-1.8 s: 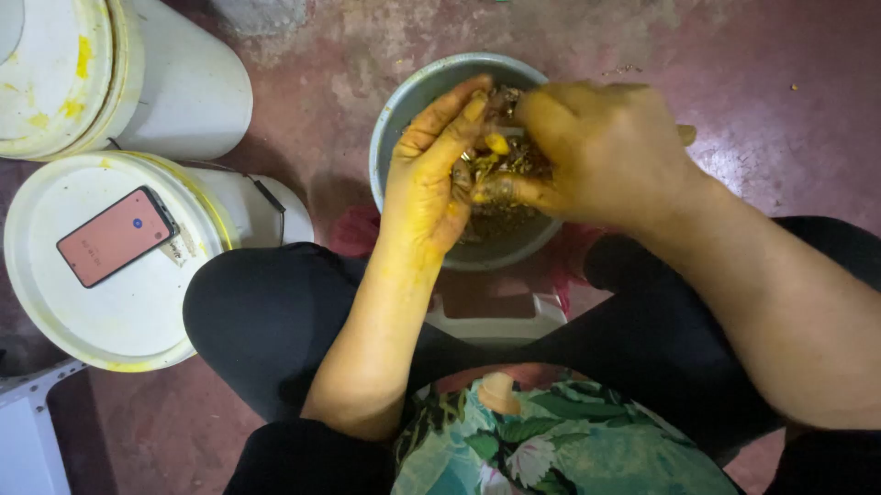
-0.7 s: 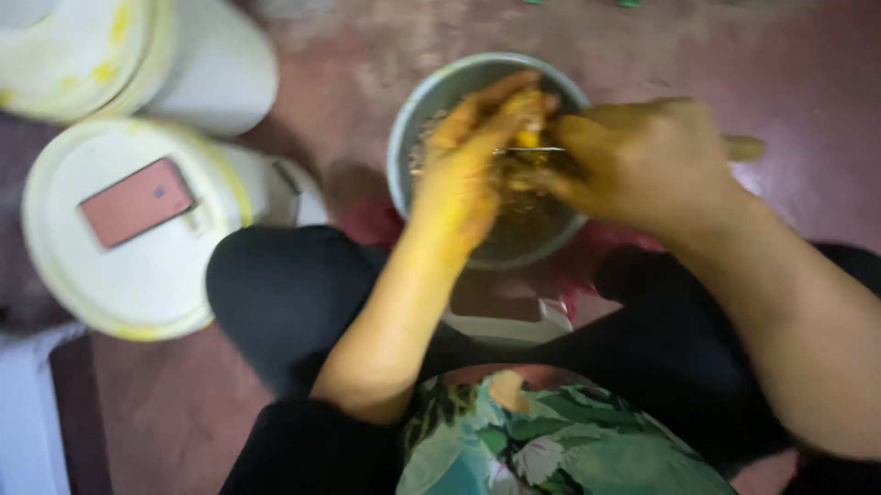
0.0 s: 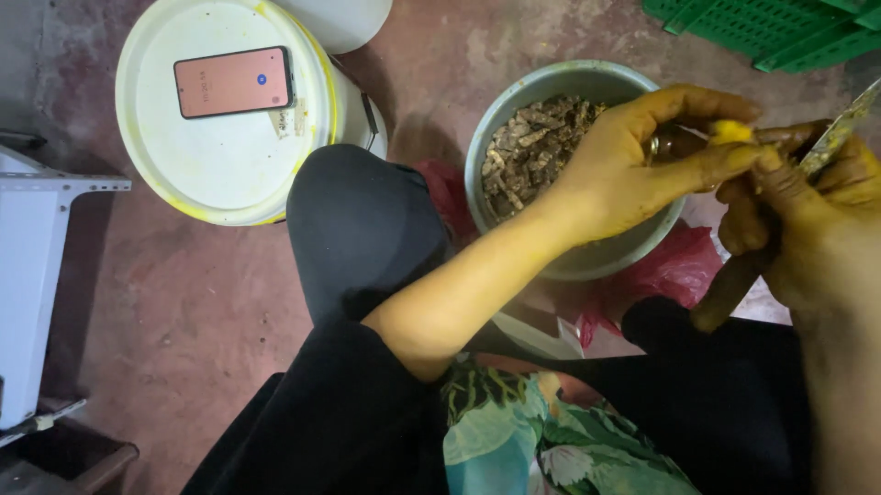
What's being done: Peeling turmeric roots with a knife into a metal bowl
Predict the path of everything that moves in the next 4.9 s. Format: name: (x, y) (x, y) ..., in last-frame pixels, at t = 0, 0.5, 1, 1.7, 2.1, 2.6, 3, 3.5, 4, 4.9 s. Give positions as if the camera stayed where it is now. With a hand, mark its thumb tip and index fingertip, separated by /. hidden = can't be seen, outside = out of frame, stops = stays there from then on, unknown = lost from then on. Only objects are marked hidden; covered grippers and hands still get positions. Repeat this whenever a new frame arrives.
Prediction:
knife with a wooden handle: (790, 197) (795, 192) (784, 215) (779, 212) (776, 218) (765, 217) (772, 222) (773, 215) (783, 214) (770, 226)
slim curved turmeric root: (736, 136) (699, 153) (695, 160) (691, 167) (694, 168) (696, 155) stops
left hand: (746, 159)/(750, 119) (711, 126)/(733, 118) (707, 124)/(723, 126) (705, 131)/(716, 132) (704, 129)/(717, 128) (699, 119)/(710, 125) (698, 130)/(710, 136) (698, 135)/(724, 131) (692, 129)/(720, 123) (703, 134)/(719, 117)
right hand: (762, 150)/(771, 148) (728, 187)/(746, 164) (648, 212)/(729, 187) (652, 202)/(724, 187) (667, 204)/(727, 177) (673, 191)/(704, 190) (654, 205)/(718, 200) (652, 206)/(715, 164) (647, 198)/(722, 176) (674, 198)/(719, 208)

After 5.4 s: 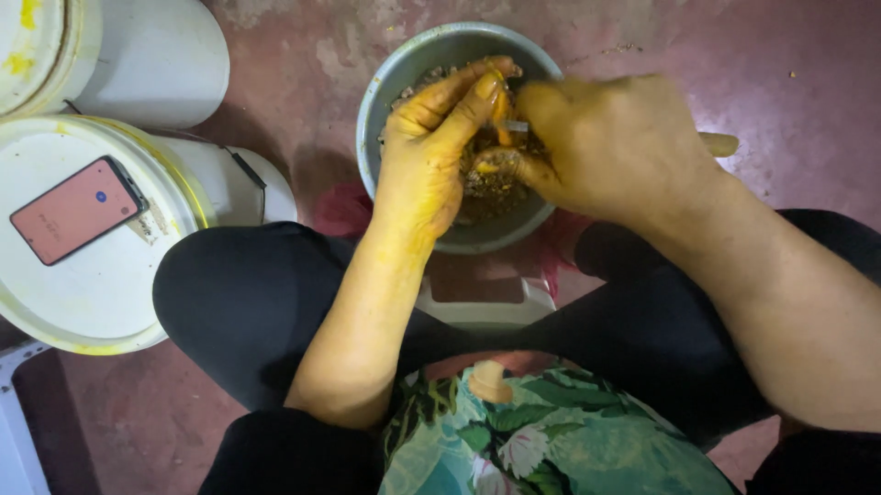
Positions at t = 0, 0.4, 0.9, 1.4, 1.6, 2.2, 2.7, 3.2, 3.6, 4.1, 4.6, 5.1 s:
knife with a wooden handle: (617, 135) (606, 143) (640, 101) (625, 120) (617, 115) (636, 106) (638, 112) (646, 120) (631, 100) (629, 121) (635, 113) (643, 115)
slim curved turmeric root: (501, 113) (498, 112) (500, 109) (496, 108) (498, 111) (495, 109) (496, 106) (491, 111) (500, 107) (495, 101) (490, 99) (495, 106)
left hand: (491, 87)/(509, 65) (488, 87)/(502, 58) (485, 85)/(509, 53) (481, 90)/(500, 63) (489, 87)/(509, 62) (482, 83)/(500, 64) (481, 82)/(497, 67) (480, 78)/(496, 72) (481, 84)/(500, 54) (482, 82)/(499, 58) (473, 81)/(492, 58) (479, 84)/(492, 65)
right hand: (502, 151)/(549, 117) (515, 156)/(551, 141) (539, 109)/(556, 102) (505, 150)/(540, 119) (504, 151)/(535, 95) (498, 143)/(533, 108) (502, 147)/(548, 121) (499, 161)/(540, 151) (499, 125)/(546, 87) (500, 152)/(546, 125) (513, 127)/(548, 121) (514, 142)/(543, 130)

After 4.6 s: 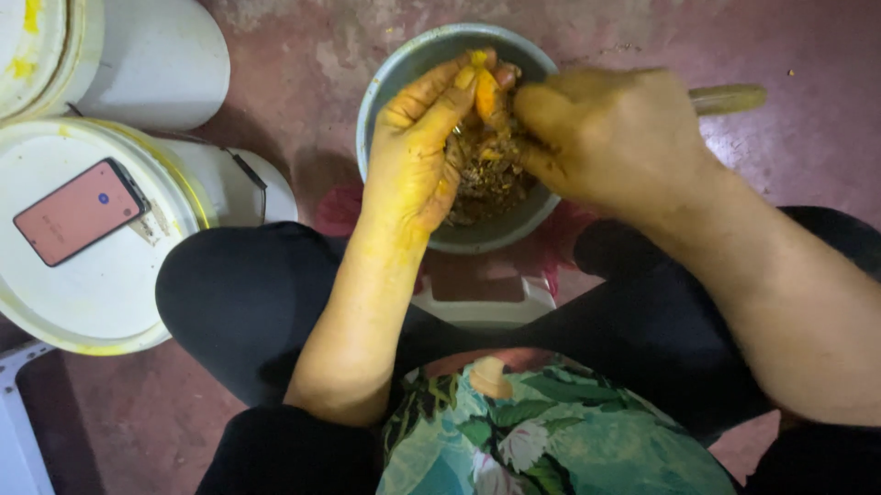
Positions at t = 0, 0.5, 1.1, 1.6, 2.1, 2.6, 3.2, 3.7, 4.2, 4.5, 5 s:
knife with a wooden handle: (629, 110) (638, 113) (611, 102) (634, 109) (629, 112) (627, 101) (628, 105) (621, 112) (621, 121) (629, 104) (619, 117)
slim curved turmeric root: (486, 98) (491, 105) (494, 113) (488, 107) (491, 112) (495, 93) (500, 100) (497, 102) (496, 99) (484, 86) (504, 84)
left hand: (469, 81)/(488, 57) (474, 83)/(487, 65) (485, 90)/(497, 53) (473, 84)/(478, 57) (483, 85)/(485, 65) (471, 79)/(484, 48) (480, 82)/(481, 46) (483, 84)/(487, 53) (484, 80)/(473, 48) (471, 78)/(473, 26) (504, 110)/(496, 51)
right hand: (510, 125)/(543, 120) (510, 141)/(540, 128) (500, 171)/(544, 86) (496, 146)/(543, 120) (500, 152)/(537, 122) (526, 122)/(560, 95) (515, 129)/(555, 106) (519, 133)/(553, 122) (525, 137)/(544, 129) (524, 119)/(561, 101) (514, 120)/(552, 86)

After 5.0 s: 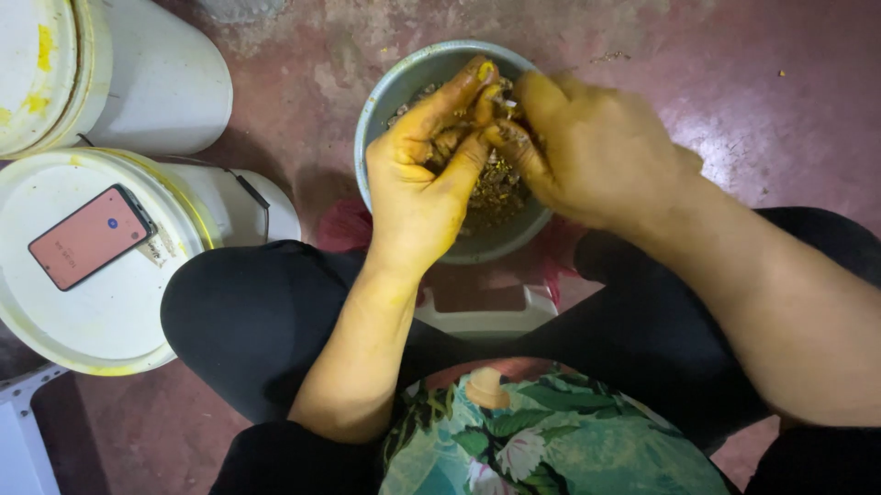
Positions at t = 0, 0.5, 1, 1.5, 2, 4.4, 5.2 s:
knife with a wooden handle: (599, 132) (601, 128) (593, 128) (698, 147) (683, 155) (497, 172) (499, 163)
slim curved turmeric root: (486, 106) (489, 102) (481, 105) (474, 116) outside hidden hidden
left hand: (488, 130)/(476, 76) (489, 138)/(477, 77) (479, 139)/(473, 75) (484, 130)/(476, 95) (457, 122)/(460, 116) unknown
right hand: (498, 138)/(534, 105) (495, 143)/(530, 117) (480, 141)/(524, 105) (540, 170)/(566, 146) (544, 196)/(569, 167) (490, 219)/(492, 194) (477, 193)/(514, 175)

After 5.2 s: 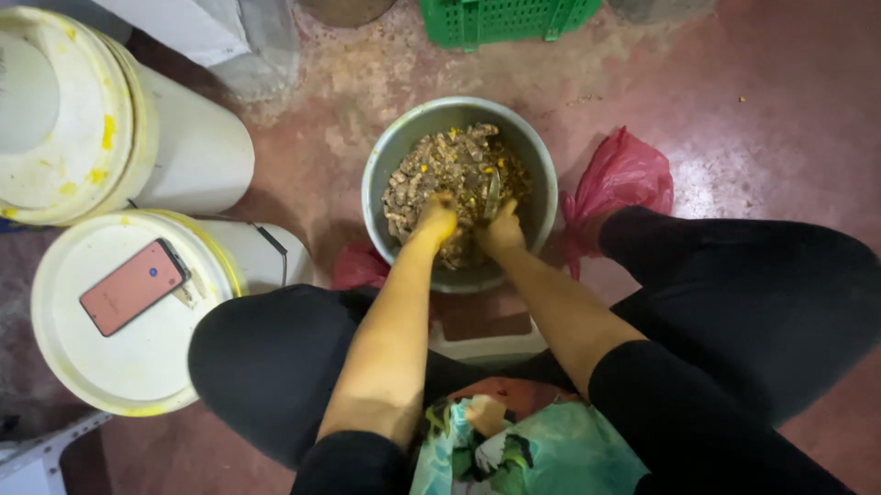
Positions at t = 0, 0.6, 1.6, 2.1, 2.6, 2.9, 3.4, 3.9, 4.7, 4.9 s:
knife with a wooden handle: (491, 203) (493, 198) (532, 165) (519, 192) (515, 169) (510, 196) (497, 182) (473, 227) (481, 217) (489, 214)
short turmeric root: hidden (450, 191) (434, 158) (443, 151) (479, 157) (441, 146) (436, 166) (436, 175) (441, 176) (435, 186)
left hand: (455, 218)/(458, 206) (454, 196)/(445, 185) (438, 161)/(428, 155) (448, 157)/(443, 149) (500, 156)/(494, 141) (447, 148)/(442, 138) (421, 143)/(448, 123) (370, 156)/(441, 143) (362, 155)/(448, 151) (359, 158)/(444, 151)
right hand: (475, 232)/(507, 213) (484, 196)/(489, 193) (528, 186)/(538, 169) (510, 209)/(522, 184) (531, 170)/(522, 179) (525, 198)/(515, 202) (500, 209)/(505, 177) (484, 247)/(482, 224) (482, 238)/(486, 220) (485, 243)/(491, 231)

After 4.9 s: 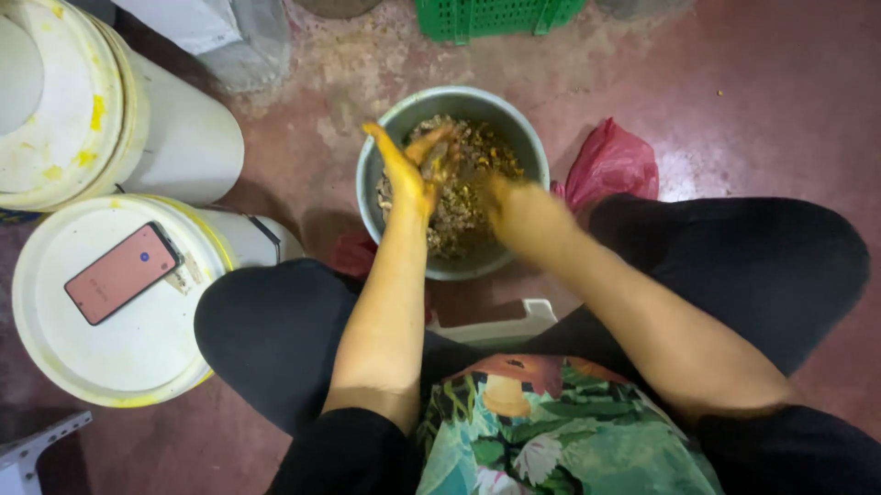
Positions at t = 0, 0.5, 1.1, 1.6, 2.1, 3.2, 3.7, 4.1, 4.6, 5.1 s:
knife with a wooden handle: (491, 184) (472, 206) (464, 196) (462, 193) (460, 174) (486, 158) (486, 176) (500, 158) (494, 164) (484, 163)
short turmeric root: (436, 159) (434, 157) (430, 155) (431, 152) (443, 147) (448, 158) (449, 155) (453, 156) (454, 156) (445, 157)
left hand: (361, 129)/(444, 125) (357, 124)/(442, 121) (360, 141)/(434, 129) (367, 138)/(435, 122) (409, 126)/(463, 122) (398, 133)/(441, 126) (388, 128)/(438, 128) (394, 124)/(437, 124) (391, 120)/(460, 118) (398, 133)/(462, 126)
right hand: (488, 213)/(493, 202) (476, 222)/(475, 201) (469, 220)/(471, 201) (463, 214)/(463, 193) (468, 194)/(474, 174) (481, 198)/(491, 170) (473, 204)/(482, 182) (483, 186)/(494, 164) stops

